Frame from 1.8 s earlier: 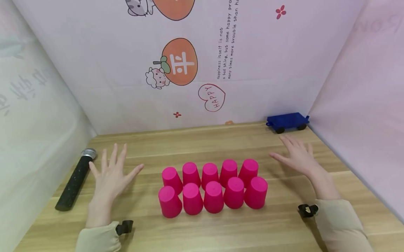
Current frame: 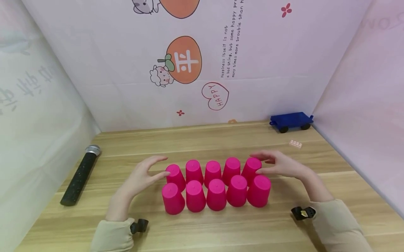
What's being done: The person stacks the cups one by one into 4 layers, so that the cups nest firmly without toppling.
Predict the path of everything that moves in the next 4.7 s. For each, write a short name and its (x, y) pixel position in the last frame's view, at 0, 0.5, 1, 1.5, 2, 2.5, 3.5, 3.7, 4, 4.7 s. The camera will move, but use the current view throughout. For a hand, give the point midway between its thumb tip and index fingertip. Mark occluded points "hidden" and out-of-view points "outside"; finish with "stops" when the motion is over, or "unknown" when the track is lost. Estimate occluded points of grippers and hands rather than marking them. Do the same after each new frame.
pink plastic cup: (252, 169) (252, 169) (252, 169) (252, 170) (257, 166) (261, 151) (229, 149) (225, 151) (221, 152) (219, 153)
left hand: (172, 166) (175, 169) (179, 172) stops
right hand: (257, 164) (256, 166) (256, 166) (256, 166) (263, 160) (266, 143) (231, 143) (227, 144) (223, 145) (223, 144)

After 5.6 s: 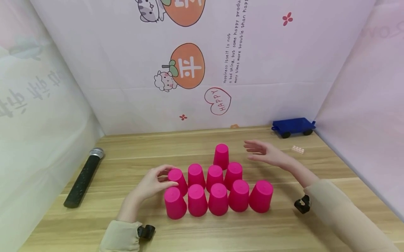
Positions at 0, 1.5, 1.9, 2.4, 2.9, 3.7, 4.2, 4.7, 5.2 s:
pink plastic cup: (177, 181) (178, 180) (174, 179) (167, 165) (175, 156) (196, 154) (204, 156) stops
left hand: (182, 177) (182, 177) (177, 175) (169, 158) (178, 149) (200, 148) (209, 151) (209, 150) (202, 148)
right hand: (250, 149) (237, 171) stops

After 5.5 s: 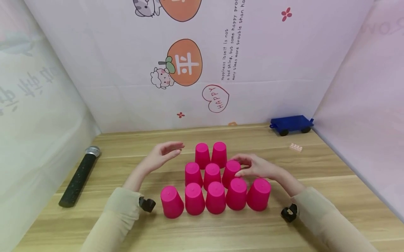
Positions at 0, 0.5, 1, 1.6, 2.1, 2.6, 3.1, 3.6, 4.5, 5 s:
pink plastic cup: (232, 172) (250, 147) (247, 150) (239, 154) stops
pink plastic cup: (193, 174) (193, 174) (193, 174) (193, 174) (193, 174) (193, 174) (193, 173) (193, 174) (176, 171) (175, 166)
left hand: (186, 149) (180, 157) (185, 162) (188, 164) (191, 166) (193, 167) (195, 167) (196, 169) (179, 162) (177, 158)
right hand: (237, 168) (257, 140) (252, 143) (243, 147) (241, 148) (240, 147) (241, 147) (242, 147) (263, 150) (271, 167)

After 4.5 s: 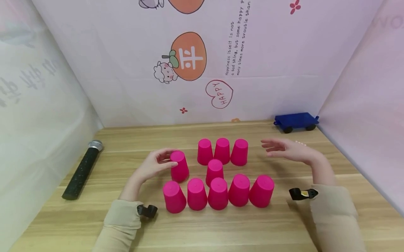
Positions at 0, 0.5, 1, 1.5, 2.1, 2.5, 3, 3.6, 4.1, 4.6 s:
pink plastic cup: (179, 167) (178, 162) (183, 155) (187, 155) stops
pink plastic cup: (262, 191) (262, 191) (262, 191) (262, 191) (262, 192) (262, 192) (269, 191) (276, 171) (269, 155) (254, 138)
left hand: (182, 158) (180, 154) (186, 147) (190, 147) (191, 146) (191, 147) (180, 148) (154, 158) (149, 168) (162, 177)
right hand: (268, 148) (275, 165) (277, 182) (268, 185) (266, 187) (267, 188) (275, 184) (282, 164) (274, 147) (258, 130)

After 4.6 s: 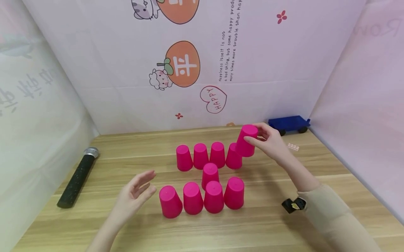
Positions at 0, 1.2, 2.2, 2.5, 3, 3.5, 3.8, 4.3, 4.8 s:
pink plastic cup: (247, 141) (228, 137) stops
pink plastic cup: (170, 202) (171, 202) (169, 203) (164, 196) (163, 167) (175, 147) (180, 139) (187, 139) (189, 139)
left hand: (158, 180) (174, 194) (172, 195) (166, 186) (165, 160) (177, 138) (182, 131) (190, 130) (193, 131)
right hand: (250, 132) (230, 130) (240, 130) (251, 138) (256, 167) (243, 187) (239, 189) stops

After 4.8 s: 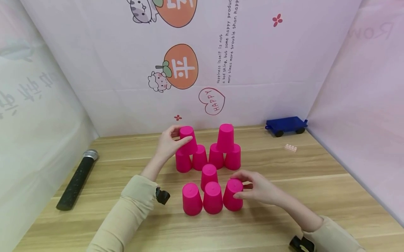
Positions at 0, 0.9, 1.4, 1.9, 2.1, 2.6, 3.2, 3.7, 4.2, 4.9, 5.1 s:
pink plastic cup: (234, 195) (236, 193) (251, 183) (258, 156) (254, 141) (222, 115) (208, 120) (207, 132) (206, 138) stops
left hand: (191, 132) (187, 134) (176, 148) (175, 172) (175, 178) (182, 185) (189, 187) (191, 188) (193, 189) stops
right hand: (236, 188) (240, 186) (257, 175) (265, 147) (260, 130) (227, 104) (208, 110) (207, 124) (209, 130) stops

